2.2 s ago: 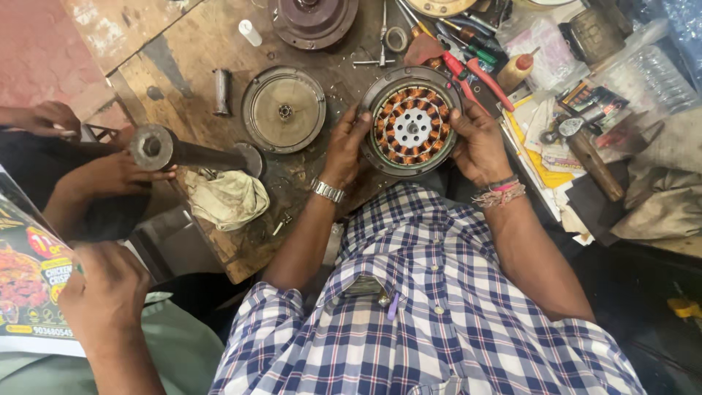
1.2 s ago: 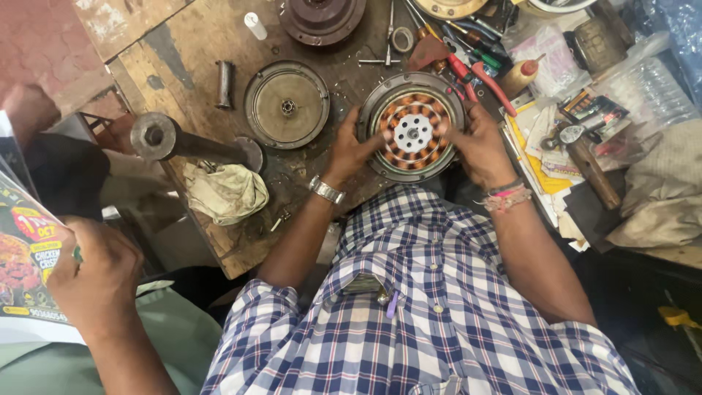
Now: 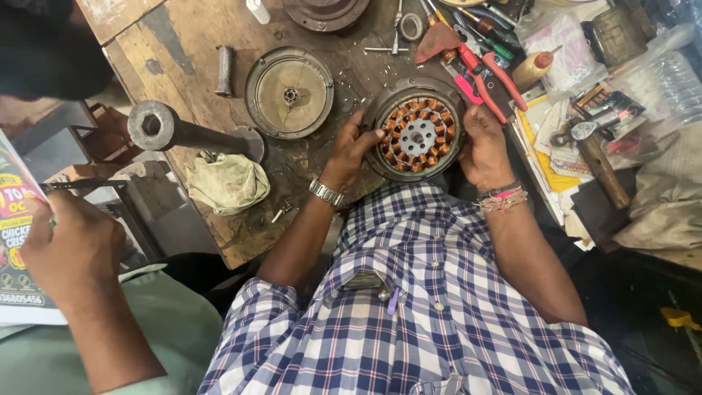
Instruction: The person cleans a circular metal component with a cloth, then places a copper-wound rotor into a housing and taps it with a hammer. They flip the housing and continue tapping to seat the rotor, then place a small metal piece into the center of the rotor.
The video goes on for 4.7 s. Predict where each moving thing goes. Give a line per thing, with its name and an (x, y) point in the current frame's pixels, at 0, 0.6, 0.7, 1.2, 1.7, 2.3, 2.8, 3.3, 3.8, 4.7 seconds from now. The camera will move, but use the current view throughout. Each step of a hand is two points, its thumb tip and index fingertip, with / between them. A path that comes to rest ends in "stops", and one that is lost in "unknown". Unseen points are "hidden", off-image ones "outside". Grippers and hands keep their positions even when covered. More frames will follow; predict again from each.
left hand: (381, 132)/(380, 110) (388, 113)/(376, 86) (387, 113)/(375, 82) (380, 117)/(382, 102) (381, 116)/(381, 105) (362, 98)/(367, 78) (366, 94)/(371, 80) (370, 94)/(379, 78) (380, 110)/(382, 90) (394, 109)/(400, 101)
right hand: (472, 107)/(458, 111) (468, 109)/(458, 109) (467, 110)/(458, 110) (457, 112)/(452, 112) stops

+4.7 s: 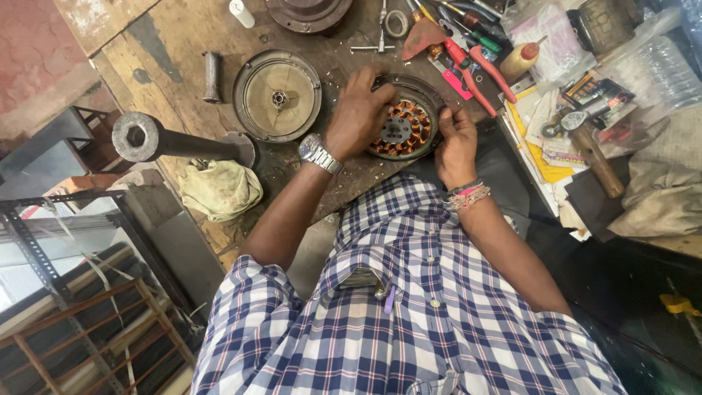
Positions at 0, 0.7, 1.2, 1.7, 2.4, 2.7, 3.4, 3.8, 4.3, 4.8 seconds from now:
motor housing with copper-wound rotor: (404, 118) (405, 115) (411, 115) (417, 113) (291, 111) (286, 100) (343, 90) (336, 95) (316, 95) (316, 104)
round black motor cover with beige interior: (278, 97) (278, 97) (278, 97) (278, 97) (259, 60) (286, 66) (385, 86) (386, 93) (386, 92) (400, 49)
left hand: (385, 108)/(391, 100) (375, 112)/(362, 82) (375, 130)/(372, 104) (362, 116)/(374, 110) (278, 113)/(314, 93) (273, 99)/(310, 79) (320, 85)/(364, 72) (317, 83)/(363, 72) (314, 83)/(356, 72) (305, 96)/(344, 84)
right hand: (446, 109)/(440, 104) (452, 108)/(447, 105) (461, 107)/(452, 103) (458, 106)/(453, 101) (341, 90)/(322, 107) (357, 90)/(346, 98) (360, 124)/(321, 112) (408, 108)/(420, 105) (404, 112)/(407, 108) (435, 78)/(449, 43)

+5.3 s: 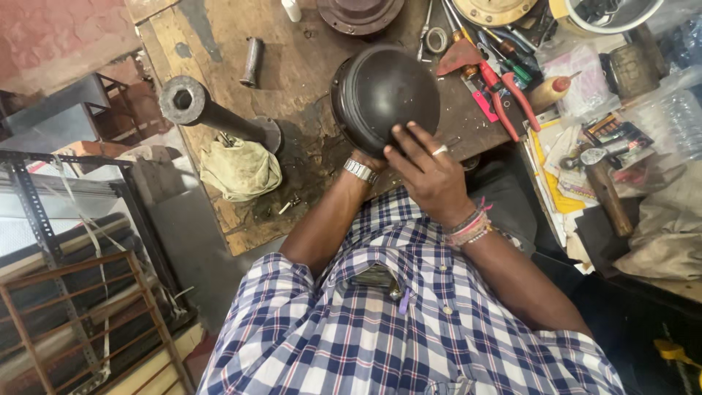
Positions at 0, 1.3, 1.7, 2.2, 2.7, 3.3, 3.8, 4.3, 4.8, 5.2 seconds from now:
motor housing with copper-wound rotor: (342, 108) (429, 101) (439, 106) (410, 100) (371, 110) hidden hidden hidden hidden hidden
round black motor cover with beige interior: (389, 99) (460, 100) (469, 105) (440, 95) (410, 108) (410, 109) (411, 113) (398, 114) (384, 120) (398, 109)
wooden-handled ball-peen hammer: (602, 188) (602, 188) (602, 188) (602, 188) (602, 188) (602, 188) (602, 188) (602, 188) (606, 175) (520, 145)
left hand: (373, 104)/(401, 96) (404, 80)/(431, 88) (413, 82)/(434, 94) (392, 81)/(436, 88) (430, 118)/(432, 81) (435, 127)/(435, 89) (416, 101)/(425, 79) (413, 109)/(423, 86) (399, 108)/(411, 91) (410, 99)/(424, 82)
right hand: (396, 163)/(396, 139) (458, 120)/(454, 80) (456, 138)/(458, 75) (440, 143)/(459, 51) (420, 150)/(434, 54) (413, 155)/(429, 57) (411, 160)/(427, 61) (564, 163)/(601, 136) (605, 207)/(631, 204) (509, 190)/(522, 169)

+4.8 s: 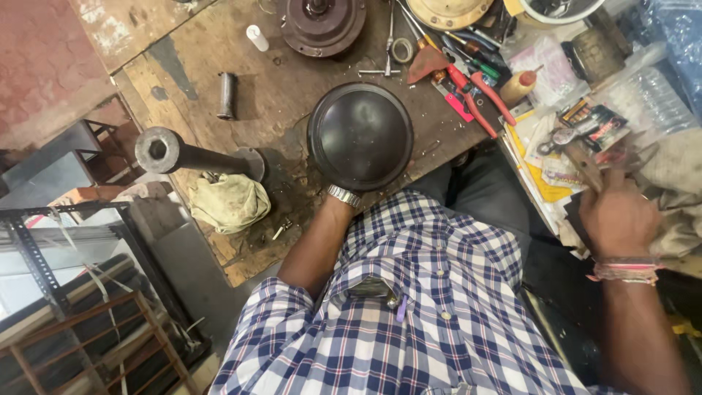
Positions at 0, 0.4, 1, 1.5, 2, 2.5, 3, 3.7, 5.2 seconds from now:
round black motor cover with beige interior: (360, 136) (372, 124) (379, 117) (375, 118) (369, 116) (366, 112) (364, 112) stops
wooden-handled ball-peen hammer: (581, 162) (477, 153) (392, 138) (389, 144) (421, 162) (448, 164) (477, 166) (384, 138) (458, 147)
left hand: (373, 123)/(384, 104) (382, 113)/(394, 94) (381, 106)/(393, 86) (380, 106)/(393, 87) (376, 106)/(391, 85) (375, 105)/(391, 86) (373, 104)/(391, 84) (369, 100)/(389, 82) (368, 104)/(391, 90)
right hand: (589, 192)/(613, 185) (487, 190)/(497, 168) (422, 174)/(434, 135) (417, 174)/(426, 127) (425, 178)/(435, 137) (432, 176)/(448, 130) (435, 174)/(450, 145) (417, 176)/(421, 129) (428, 174)/(435, 132)

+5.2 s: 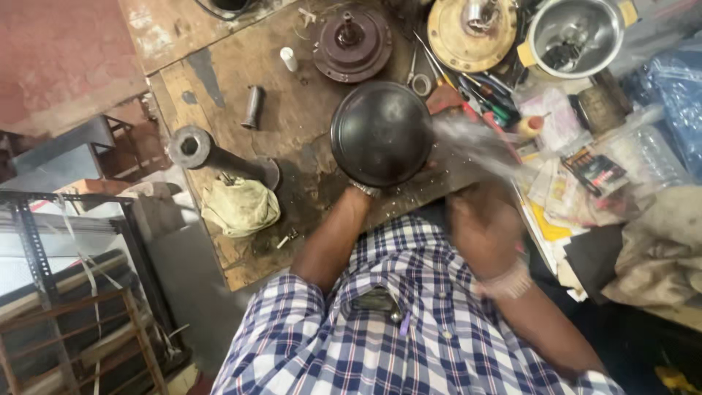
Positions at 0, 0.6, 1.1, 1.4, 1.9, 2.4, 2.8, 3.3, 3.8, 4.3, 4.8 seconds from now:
motor housing with copper-wound rotor: hidden (350, 103) (407, 138) (423, 141) (423, 141) (421, 142) (421, 146) stops
round black motor cover with beige interior: (381, 134) (368, 103) hidden hidden hidden hidden hidden hidden hidden hidden hidden
wooden-handled ball-peen hammer: (480, 165) (390, 199) (386, 189) stops
left hand: (389, 124)/(411, 113) (328, 93)/(332, 78) (401, 123)/(376, 98) (400, 147)/(375, 111) (375, 127)/(386, 123) (384, 124)/(384, 124) (384, 124)/(382, 127) (379, 130)/(385, 119) (388, 126)/(392, 121) (385, 123)/(386, 117) (396, 116)/(394, 109)
right hand: (446, 190)/(456, 152) (413, 217)/(393, 198) (442, 140)/(433, 139) (461, 136)/(455, 130) (466, 132)/(452, 124) (465, 133)/(451, 123) (463, 140)/(450, 128) (458, 138)/(452, 133) (468, 137)/(456, 127) (454, 136)/(448, 137) (458, 156)/(457, 157)

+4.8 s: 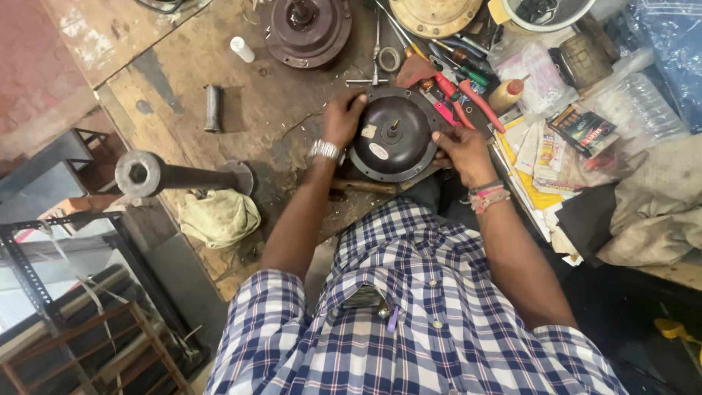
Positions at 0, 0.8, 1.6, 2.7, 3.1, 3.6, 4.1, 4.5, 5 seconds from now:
motor housing with copper-wound rotor: (393, 134) (401, 127) (398, 130) (389, 121) (389, 121) (402, 147) (401, 129) stops
small metal screw: hidden hidden hidden hidden (344, 191) (451, 137) (441, 112) stops
left hand: (366, 98)/(363, 90) (404, 152)/(386, 90) (400, 156)/(384, 90) (267, 221)/(264, 222) (333, 195)/(330, 183) (402, 165)/(387, 125) (418, 146)/(401, 92) stops
right hand: (435, 134)/(436, 134) (443, 141)/(441, 135) (442, 142)/(438, 141) (385, 218)/(380, 195) (374, 202)/(370, 179) (452, 140)/(450, 129) (450, 120)/(441, 108) (450, 122)/(440, 109) (443, 120)/(440, 112)

